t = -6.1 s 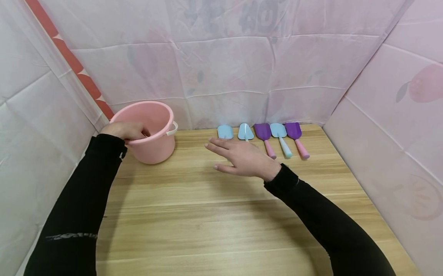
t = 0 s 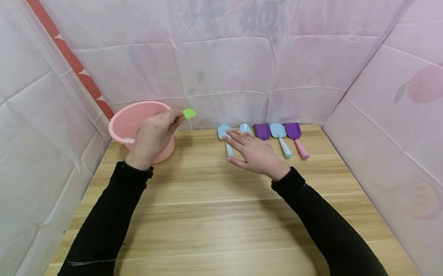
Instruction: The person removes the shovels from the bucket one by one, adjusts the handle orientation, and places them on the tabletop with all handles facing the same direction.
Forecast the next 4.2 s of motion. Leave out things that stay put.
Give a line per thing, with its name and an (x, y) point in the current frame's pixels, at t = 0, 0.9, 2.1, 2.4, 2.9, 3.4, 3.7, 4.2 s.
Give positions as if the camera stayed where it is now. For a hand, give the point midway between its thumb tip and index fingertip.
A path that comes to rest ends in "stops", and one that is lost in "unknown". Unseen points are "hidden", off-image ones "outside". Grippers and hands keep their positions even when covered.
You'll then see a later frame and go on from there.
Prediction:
green leaf-shaped shovel with wooden handle: (184, 116) (198, 131) (205, 142) stops
left hand: (187, 119) (205, 139) (212, 153) (214, 155) (214, 158) (212, 154) (212, 140) (202, 123)
right hand: (232, 149) (240, 150) (242, 154) (243, 155) (242, 155) (242, 154) (240, 151) (236, 146)

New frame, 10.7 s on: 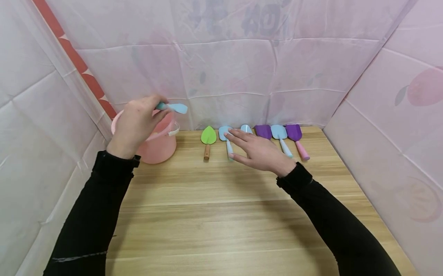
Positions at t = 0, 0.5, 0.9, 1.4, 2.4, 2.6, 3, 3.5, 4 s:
light blue pointed shovel: (171, 107) (186, 120) (193, 131) (194, 136) (192, 140) (192, 140) stops
left hand: (171, 107) (188, 122) (195, 133) (197, 140) (195, 147) (196, 150) (198, 160) (201, 151) (194, 131)
right hand: (235, 145) (236, 149) (235, 155) unknown

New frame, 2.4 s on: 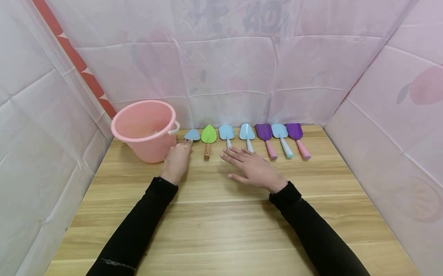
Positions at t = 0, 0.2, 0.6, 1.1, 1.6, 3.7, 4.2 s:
left hand: (195, 146) (197, 150) (198, 159) (202, 150) (194, 130) unknown

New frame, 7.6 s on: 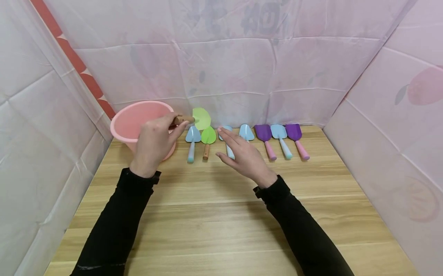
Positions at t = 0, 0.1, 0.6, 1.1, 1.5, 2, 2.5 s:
pale green rounded shovel with wooden handle: (193, 119) (197, 122) (210, 134) (217, 144) (219, 147) (234, 145) (239, 152)
left hand: (190, 122) (194, 125) (209, 137) (219, 146) (222, 149) (220, 146) (219, 150)
right hand: (224, 142) (224, 143) (224, 143) (222, 147) (225, 148) (240, 146) (249, 153)

